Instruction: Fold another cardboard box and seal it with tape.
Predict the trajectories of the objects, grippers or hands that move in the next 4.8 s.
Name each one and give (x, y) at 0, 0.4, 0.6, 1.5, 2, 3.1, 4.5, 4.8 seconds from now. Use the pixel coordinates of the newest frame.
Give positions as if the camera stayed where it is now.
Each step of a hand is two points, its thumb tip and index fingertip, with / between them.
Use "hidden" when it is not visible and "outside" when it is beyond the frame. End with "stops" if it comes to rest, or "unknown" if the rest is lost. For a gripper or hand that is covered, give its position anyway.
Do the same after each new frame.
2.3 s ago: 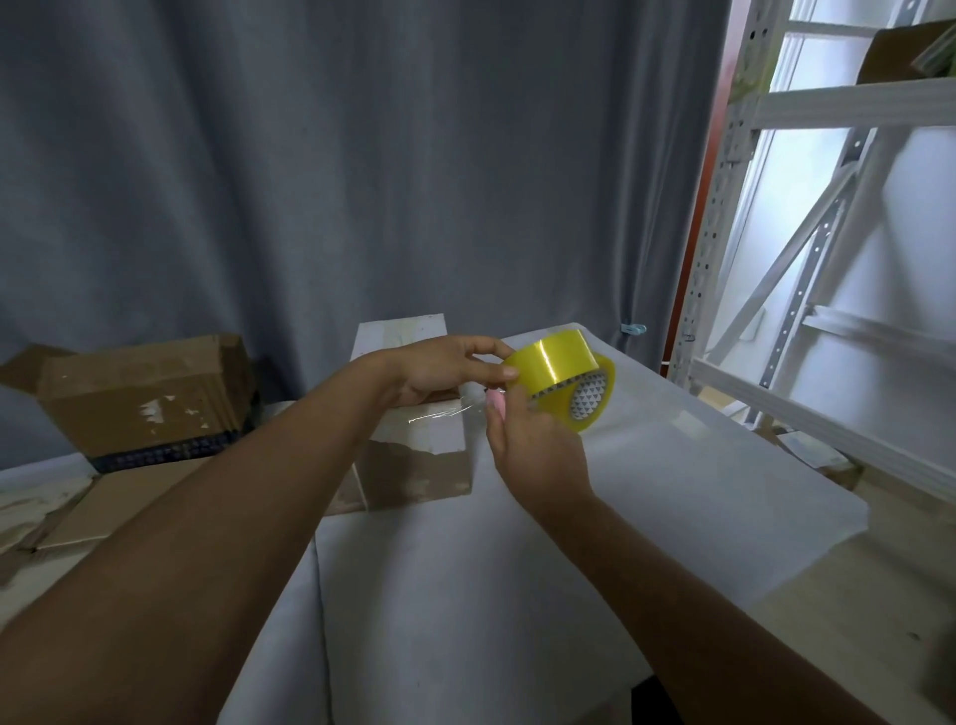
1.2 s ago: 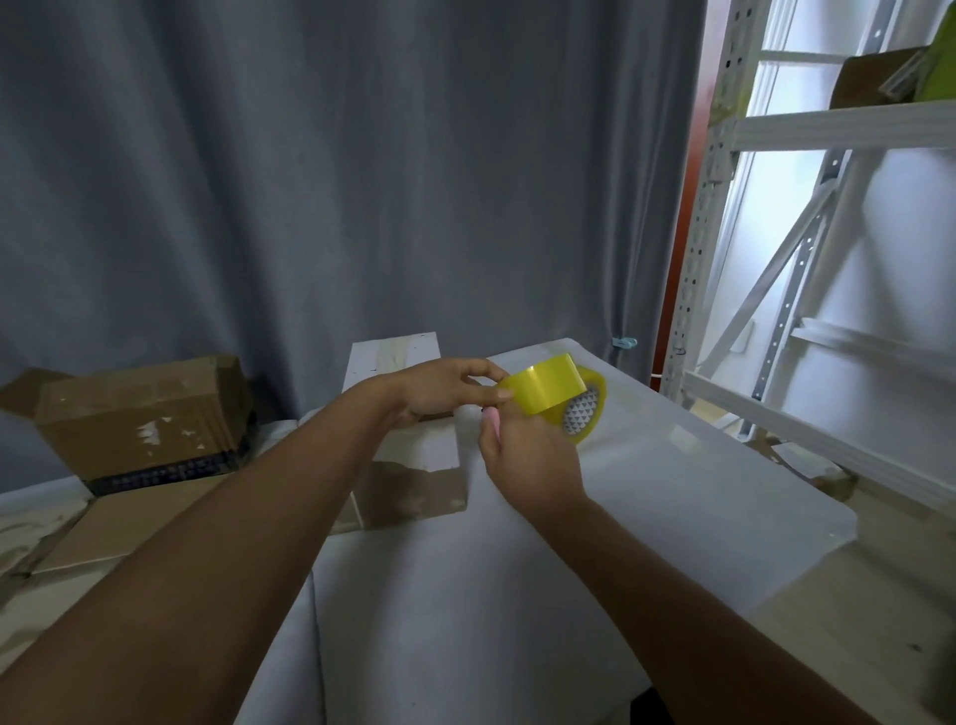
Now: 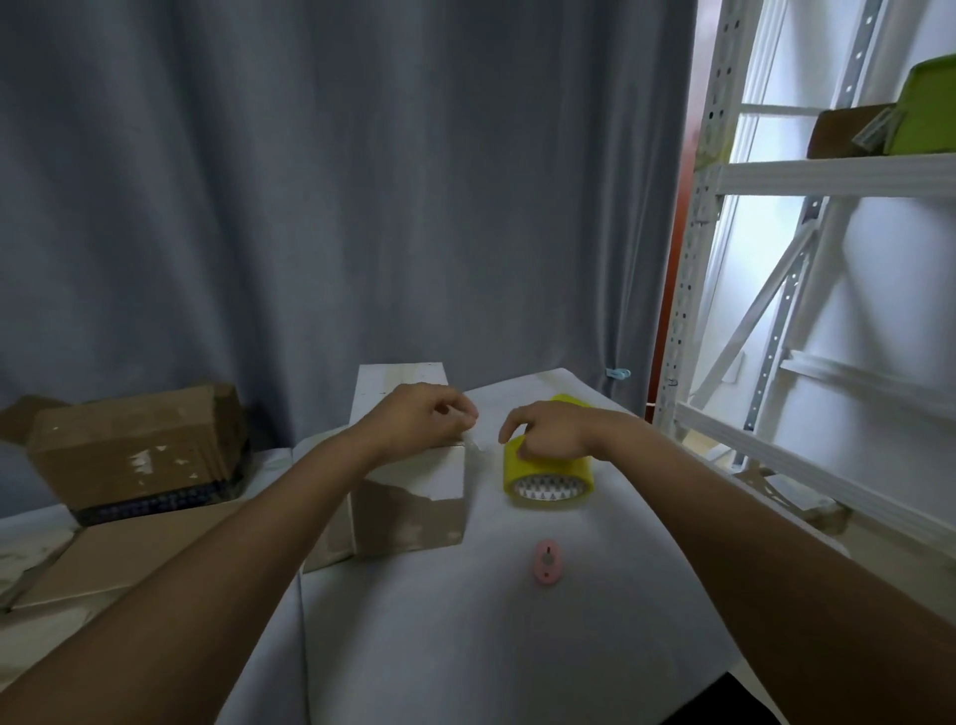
yellow tape roll: (547, 468) (551, 470) (542, 462) (541, 577) (515, 616) (411, 623) stops
left hand: (475, 414)/(479, 411) (449, 453)/(460, 435) (442, 453)/(455, 436) (469, 562)/(469, 573) (454, 605)/(461, 623) (333, 578)/(326, 582) (395, 469)/(415, 439) (394, 471)/(417, 440)
right hand: (523, 444)/(500, 433) (492, 449)/(498, 450) (491, 439)/(490, 440) (481, 556)/(475, 557) (442, 599)/(442, 599) (497, 469)/(478, 481) (452, 442)/(468, 443) (477, 437)/(476, 441)

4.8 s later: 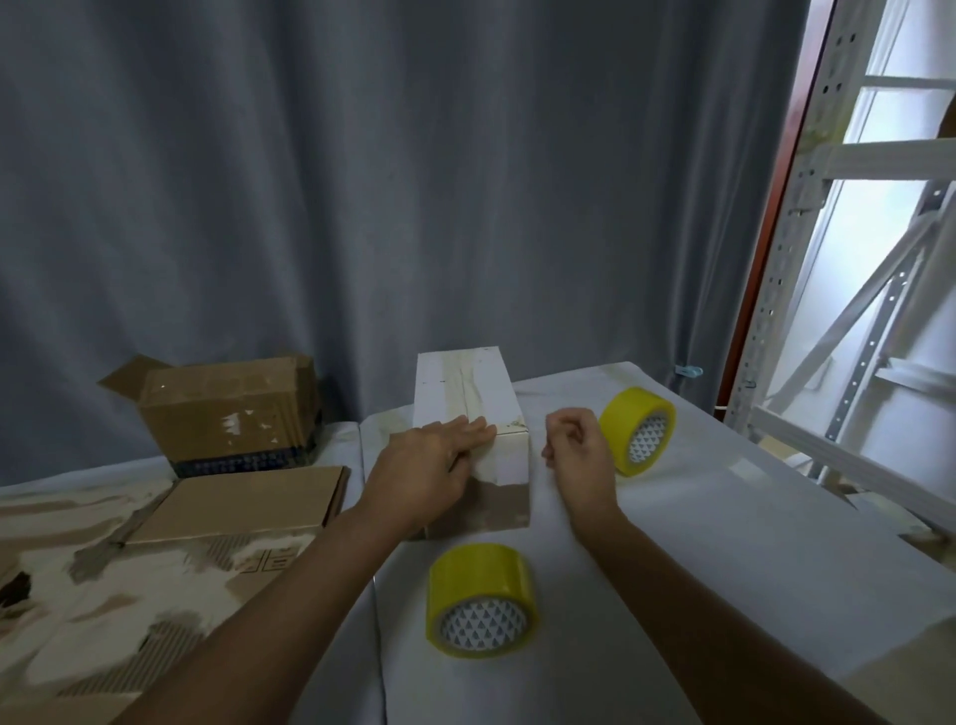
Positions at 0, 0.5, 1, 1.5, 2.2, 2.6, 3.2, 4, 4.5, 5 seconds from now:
white cardboard box: (472, 438) (472, 438) (472, 438) (472, 438) (472, 438) (472, 438) (472, 438) (450, 430) (484, 436) (461, 436)
left hand: (467, 450)/(490, 421) (463, 440)/(489, 417) (384, 400)/(396, 380) (400, 449)/(406, 448) (402, 451)/(410, 444) (415, 449)/(418, 419) (426, 456)/(404, 455) (415, 388)/(387, 374) (453, 445)/(444, 385) (404, 393)/(410, 364)
right hand: (549, 423)/(548, 427) (491, 431)/(501, 425) (456, 444)/(467, 419) (437, 437)/(450, 409) (440, 432)/(441, 403) (441, 427)/(443, 399) (442, 431)/(443, 402) (496, 386)/(486, 399) (561, 382)/(564, 377) (553, 373)/(551, 371)

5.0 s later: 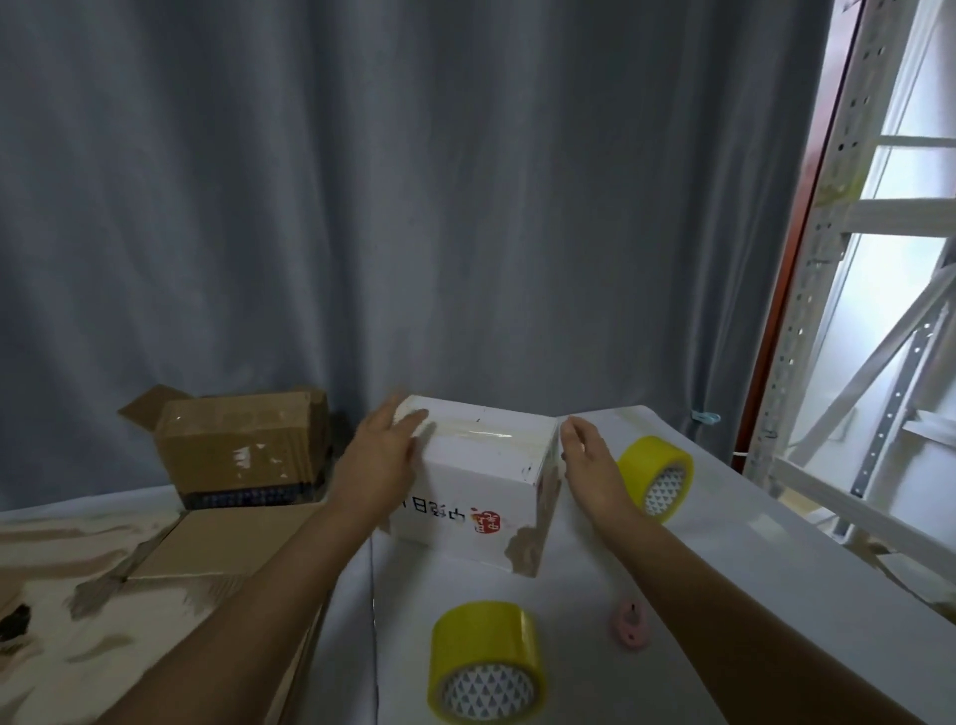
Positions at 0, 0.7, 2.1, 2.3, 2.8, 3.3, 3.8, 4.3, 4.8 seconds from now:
yellow tape roll: (485, 665) (485, 665) (562, 654) (569, 632) (564, 635) (552, 592) (575, 493) (555, 470) (562, 473)
left hand: (417, 436)/(424, 405) (465, 499)/(440, 420) (476, 625)/(491, 631) (495, 623)/(527, 665) (499, 632)/(507, 638) (410, 521)/(413, 535) (387, 478)/(392, 495) (389, 473)/(394, 490) (404, 465)/(404, 493)
right hand: (569, 421)/(566, 417) (570, 439)/(532, 452) (528, 589)/(523, 597) (547, 566)/(540, 579) (540, 567)/(534, 581) (535, 524)/(534, 555) (530, 440)/(551, 459) (513, 431)/(542, 436) (517, 435)/(550, 439)

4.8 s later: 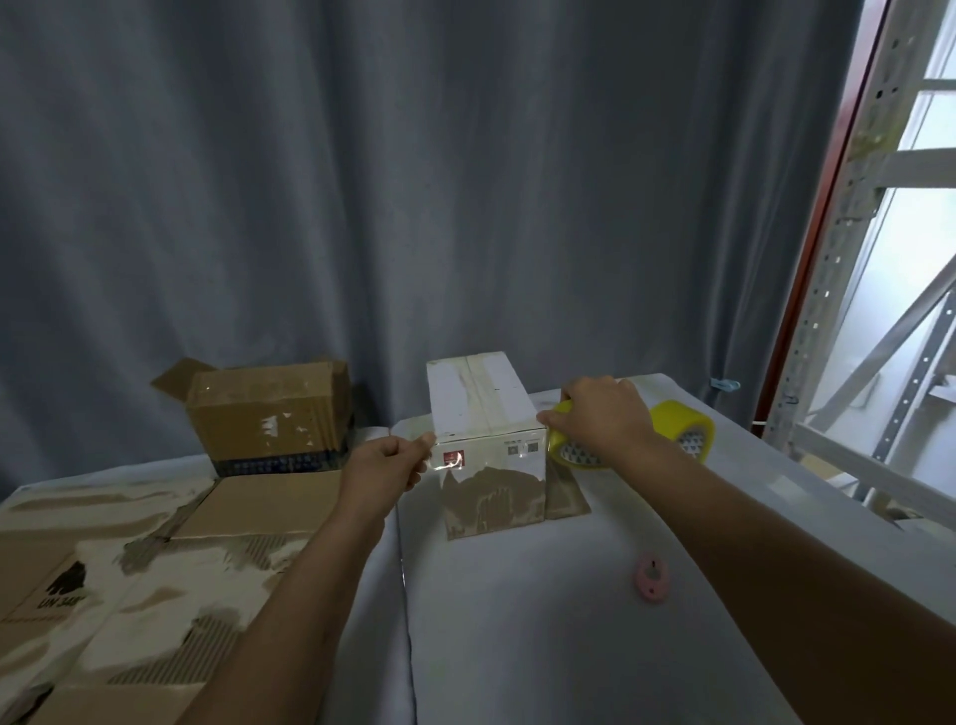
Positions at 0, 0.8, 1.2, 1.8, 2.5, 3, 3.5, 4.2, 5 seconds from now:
yellow tape roll: (583, 438) (588, 449) (591, 449) (606, 433) (587, 465) (587, 465) (587, 465) (595, 430) (608, 419)
small pink cutter: (651, 577) (651, 577) (651, 577) (651, 577) (652, 576) (660, 571) (626, 473) (642, 411) (662, 406)
left hand: (427, 432)/(428, 459) (500, 445)/(518, 416) (476, 462)/(512, 431) (493, 455)/(518, 424) (493, 446)/(512, 429) (493, 444)/(511, 427) (491, 447)/(510, 432) (525, 413)/(527, 411) (602, 422)/(594, 423)
right hand: (537, 402)/(570, 406) (560, 402)/(571, 421) (583, 410)/(586, 415) (583, 409)/(590, 410) (638, 558)/(647, 550) (653, 577)/(647, 568) (624, 471)/(605, 470) (633, 409)/(624, 406) (654, 404)/(639, 397)

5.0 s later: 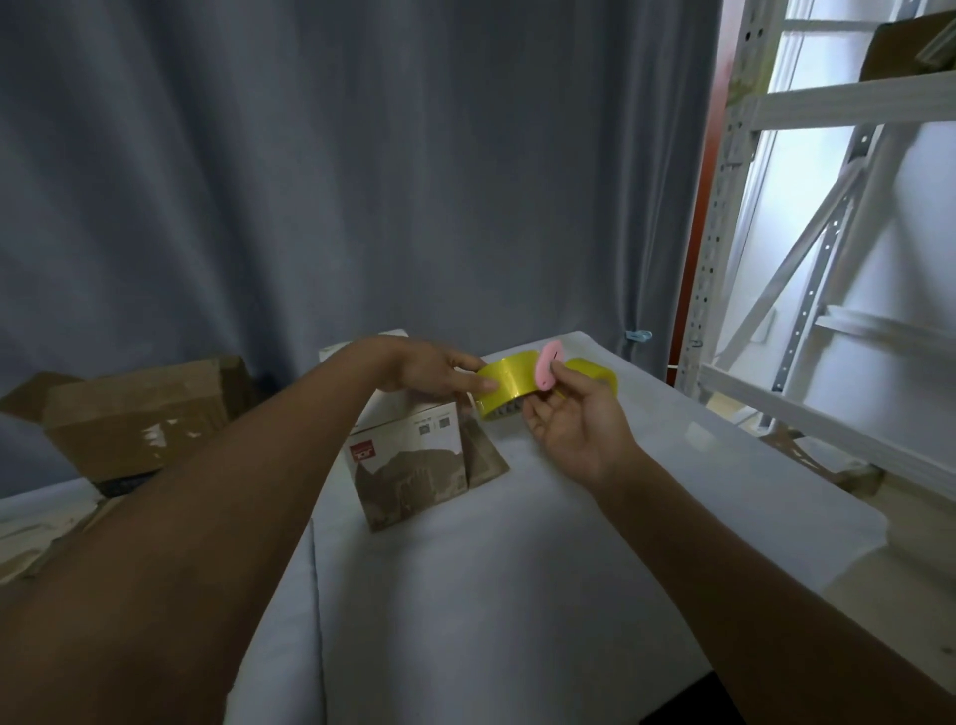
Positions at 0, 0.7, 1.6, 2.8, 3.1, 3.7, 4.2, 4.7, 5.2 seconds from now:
yellow tape roll: (506, 383) (510, 368) (512, 365) (566, 383) (570, 383) (502, 539) (475, 566) (464, 579) (448, 585)
small pink cutter: (548, 365) (536, 427) (482, 410) (526, 488) stops
left hand: (498, 387)/(496, 389) (487, 378)/(487, 384) (494, 384)/(492, 386) (518, 409)/(532, 395) (515, 412)/(530, 387) (456, 598)/(445, 550) (415, 626)/(412, 621) (428, 636)/(399, 632) (354, 445)/(370, 428)
right hand: (545, 363)/(531, 358) (536, 427)/(523, 420) (478, 402)/(488, 414) (601, 397)/(604, 385) (602, 401)/(612, 389) (542, 512)/(529, 470) (512, 530)/(504, 489) (500, 547)/(487, 496) (524, 464)/(496, 459)

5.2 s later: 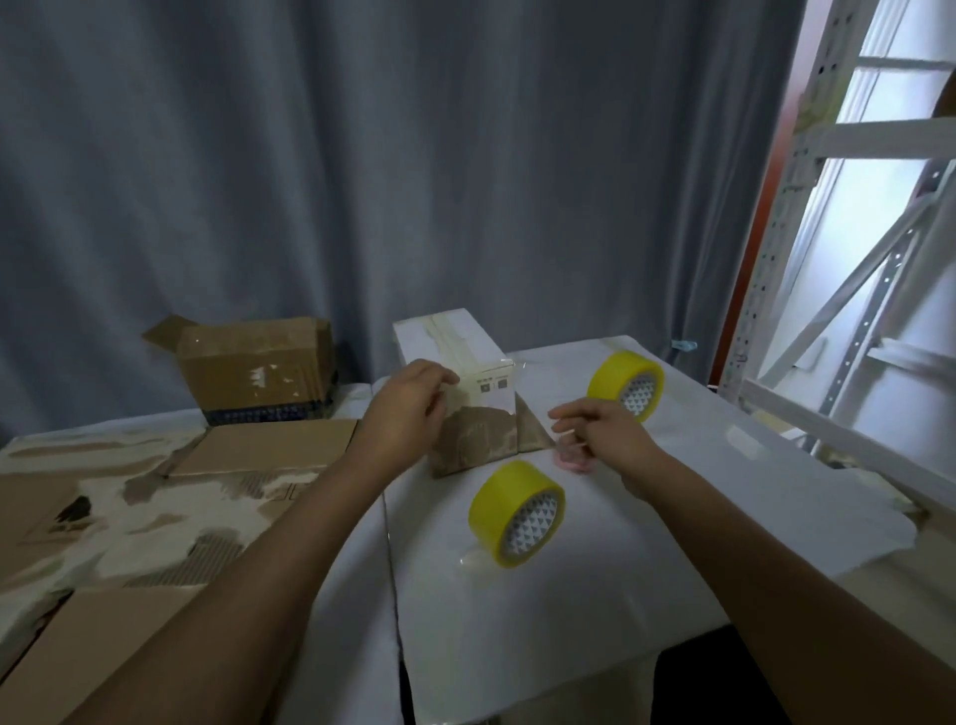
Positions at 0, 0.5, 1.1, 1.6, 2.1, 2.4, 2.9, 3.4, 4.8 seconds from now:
left hand: (438, 394)/(452, 383) (455, 405)/(471, 377) (457, 407)/(472, 375) (457, 409)/(471, 375) (454, 403)/(471, 373) (458, 401)/(475, 374) (388, 400)/(400, 408) (413, 387)/(423, 407) (441, 401)/(435, 381)
right hand: (578, 431)/(554, 424) (525, 367)/(520, 372) (524, 378)/(520, 380) (514, 393)/(514, 375) (516, 387)/(521, 383) (496, 372)/(485, 337) (452, 386)/(452, 360) stops

